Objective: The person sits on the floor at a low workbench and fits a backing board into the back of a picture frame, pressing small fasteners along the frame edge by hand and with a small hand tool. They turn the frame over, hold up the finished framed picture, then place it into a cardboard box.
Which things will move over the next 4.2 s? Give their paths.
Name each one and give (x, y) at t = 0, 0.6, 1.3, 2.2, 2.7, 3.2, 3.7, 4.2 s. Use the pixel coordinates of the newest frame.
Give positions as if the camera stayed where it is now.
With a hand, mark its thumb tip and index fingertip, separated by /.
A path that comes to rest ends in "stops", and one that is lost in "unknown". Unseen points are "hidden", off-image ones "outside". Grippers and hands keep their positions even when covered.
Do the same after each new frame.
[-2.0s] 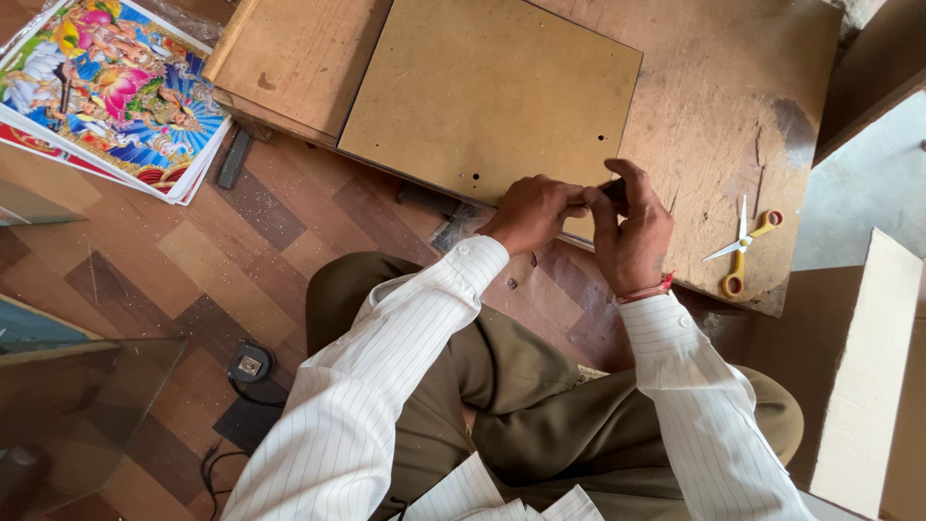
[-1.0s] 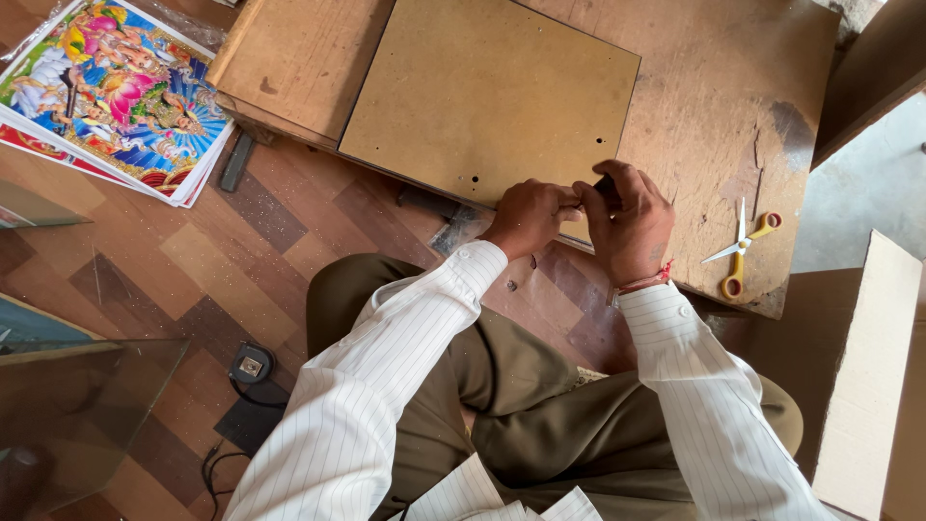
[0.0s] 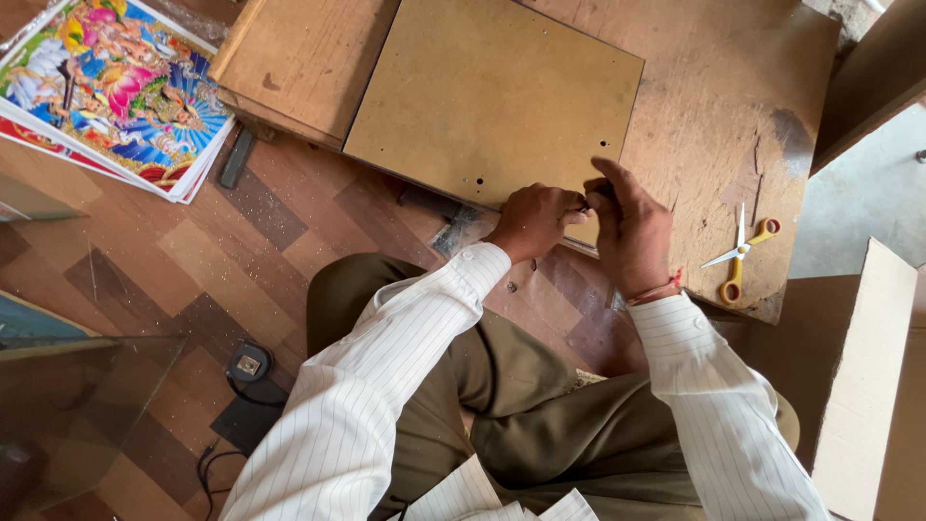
small black-handled screwdriver: (596, 195) (597, 199) (595, 194) (619, 205) (597, 190) stops
right hand: (596, 192)/(597, 164) (602, 193)/(601, 171) (600, 187)/(594, 169) (602, 183)/(626, 199) (603, 189)/(601, 148) (598, 189)/(593, 155) (600, 191)/(603, 172) (600, 188)/(597, 157)

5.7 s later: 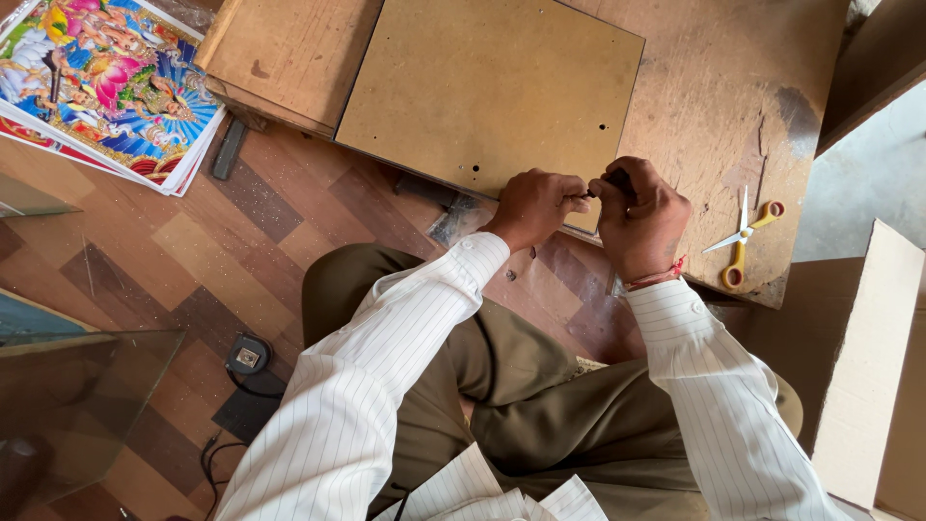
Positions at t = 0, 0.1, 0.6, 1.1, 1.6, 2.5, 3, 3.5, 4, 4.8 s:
picture frame with brown backing board: (491, 93) (491, 93) (491, 93) (491, 93) (491, 93) (584, 105) stops
small black-handled screwdriver: (609, 184) (609, 184) (607, 182) (610, 184) (655, 253) (626, 234) (494, 251) (487, 243) (507, 243) (558, 243)
left hand: (588, 202)/(580, 198) (588, 202)/(579, 199) (587, 205)/(581, 199) (586, 203)/(585, 191) (466, 102)/(466, 80) (488, 198)/(480, 195) (487, 175)/(484, 198) (478, 171)/(478, 190) (500, 190)/(489, 194) (520, 210)/(530, 218)
right hand: (603, 179)/(612, 173) (601, 178)/(613, 174) (605, 179)/(607, 175) (598, 172)/(616, 181) (679, 210)/(667, 202) (606, 220)/(609, 218) (484, 250)/(487, 241) (472, 241)/(477, 234) (471, 239)/(480, 229) (539, 227)/(544, 217)

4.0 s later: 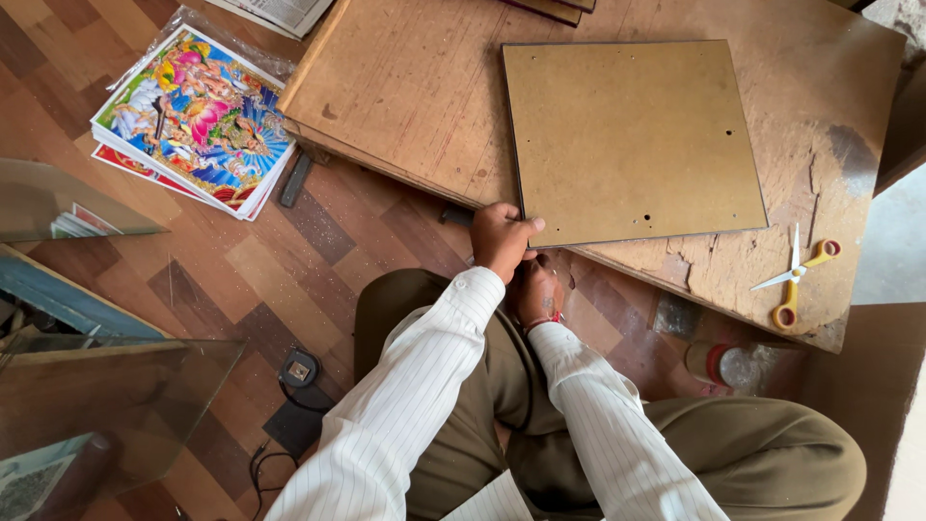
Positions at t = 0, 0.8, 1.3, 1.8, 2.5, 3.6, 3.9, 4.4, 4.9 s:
small black-handled screwdriver: (545, 273) (597, 275) (605, 277) (584, 237) (589, 231) (618, 215) (612, 220) (598, 202) (598, 205)
left hand: (540, 221)/(529, 224) (560, 241)/(570, 249) (567, 247)/(564, 253) (537, 224)/(547, 223) (546, 223)/(550, 223) (550, 217)/(546, 213) (556, 214)/(564, 209) (578, 215)/(580, 207) (578, 218)/(578, 210)
right hand: (509, 268)/(519, 258) (579, 258)/(584, 249) (583, 264)/(584, 260) (577, 231)/(568, 229) (580, 234)/(576, 220) (612, 197)/(627, 170) (604, 220)/(626, 173) (589, 200)/(607, 158) (589, 203)/(605, 170)

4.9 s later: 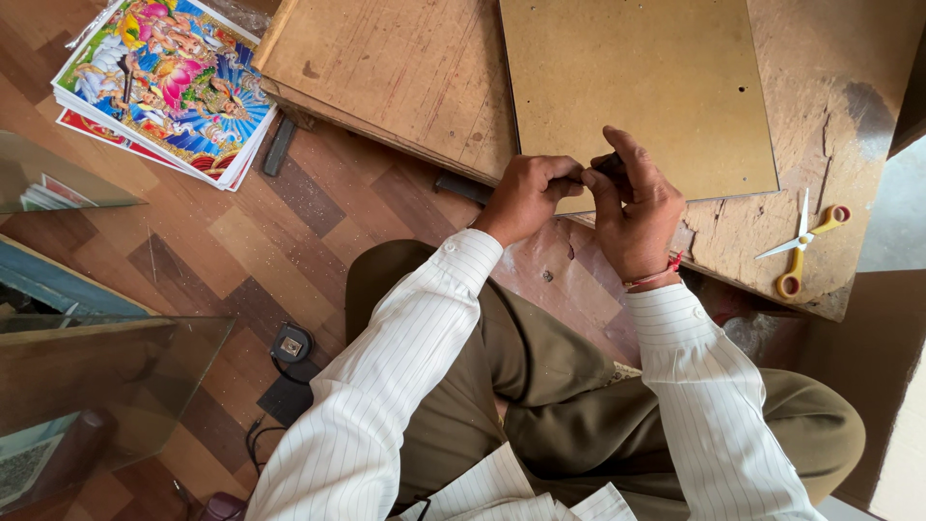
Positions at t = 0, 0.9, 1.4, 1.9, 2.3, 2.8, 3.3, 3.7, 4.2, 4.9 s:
small black-handled screwdriver: (600, 171) (597, 172) (596, 172) (598, 175) (601, 177) (595, 182) (593, 180) (601, 172) (598, 191) (644, 219)
left hand: (579, 185)/(579, 177) (576, 189)/(580, 179) (577, 187)/(582, 176) (578, 189)/(582, 176) (580, 188)/(583, 177) (580, 191)/(579, 181) (579, 187)/(585, 178) (578, 188)/(589, 175) (560, 189)/(546, 198) (599, 217)/(588, 223)
right hand: (591, 170)/(609, 133) (592, 172)/(607, 136) (597, 171)/(608, 144) (599, 171)/(607, 146) (598, 166)/(607, 139) (599, 170)/(603, 144) (589, 175)/(597, 159) (583, 172)/(603, 171) (629, 199)/(614, 194) (652, 219)/(651, 228)

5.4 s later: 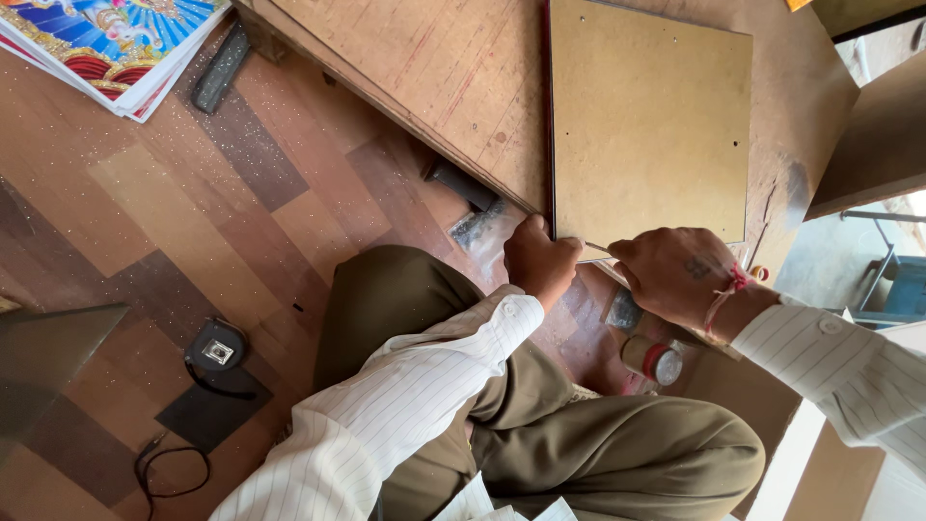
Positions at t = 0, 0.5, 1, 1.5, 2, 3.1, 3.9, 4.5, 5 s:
small black-handled screwdriver: (611, 252) (611, 247) (610, 249) (613, 251) (609, 247) (652, 253) (612, 224) (607, 229) (610, 239)
left hand: (570, 241)/(556, 246) (566, 234)/(555, 247) (571, 236)/(561, 244) (573, 235)/(560, 242) (576, 234)/(560, 240) (610, 235)/(614, 222) (571, 230)/(572, 214) stops
right hand: (619, 268)/(611, 257) (618, 244)/(616, 248) (618, 250)/(613, 251) (626, 256)/(621, 252) (634, 275)/(615, 258) (637, 256)/(654, 232) (617, 219)/(633, 197) (615, 223)/(624, 209) (600, 212)/(623, 242)

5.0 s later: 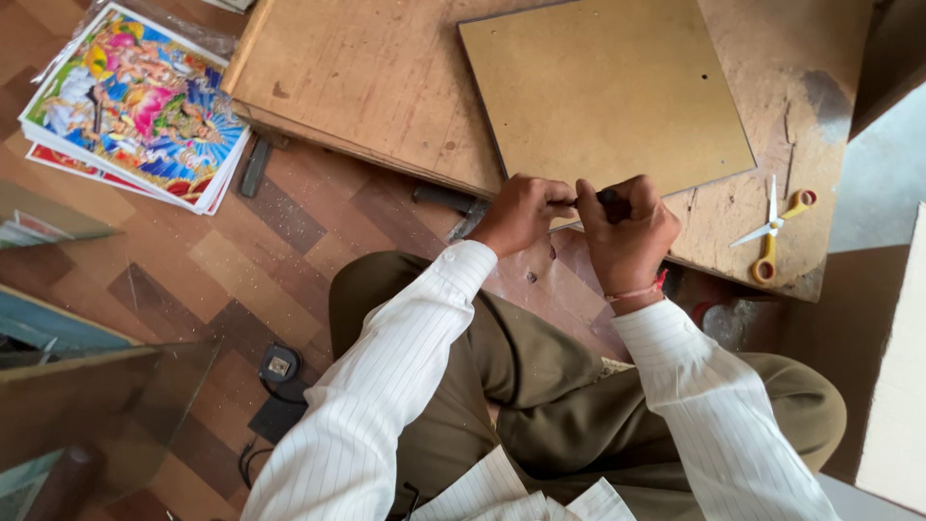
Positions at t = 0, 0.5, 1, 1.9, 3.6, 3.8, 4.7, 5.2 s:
picture frame with brown backing board: (605, 107) (602, 111) (615, 122) (638, 115) stops
small black-handled screwdriver: (596, 201) (595, 295) (648, 233) (640, 281) hidden hidden hidden (624, 286)
left hand: (571, 204)/(574, 195) (478, 64)/(464, 38) (479, 108)/(459, 79) (477, 237)/(481, 235) unknown
right hand: (577, 179)/(610, 200) (606, 247)/(603, 233) (624, 228)/(631, 210) (585, 246)/(577, 204) unknown

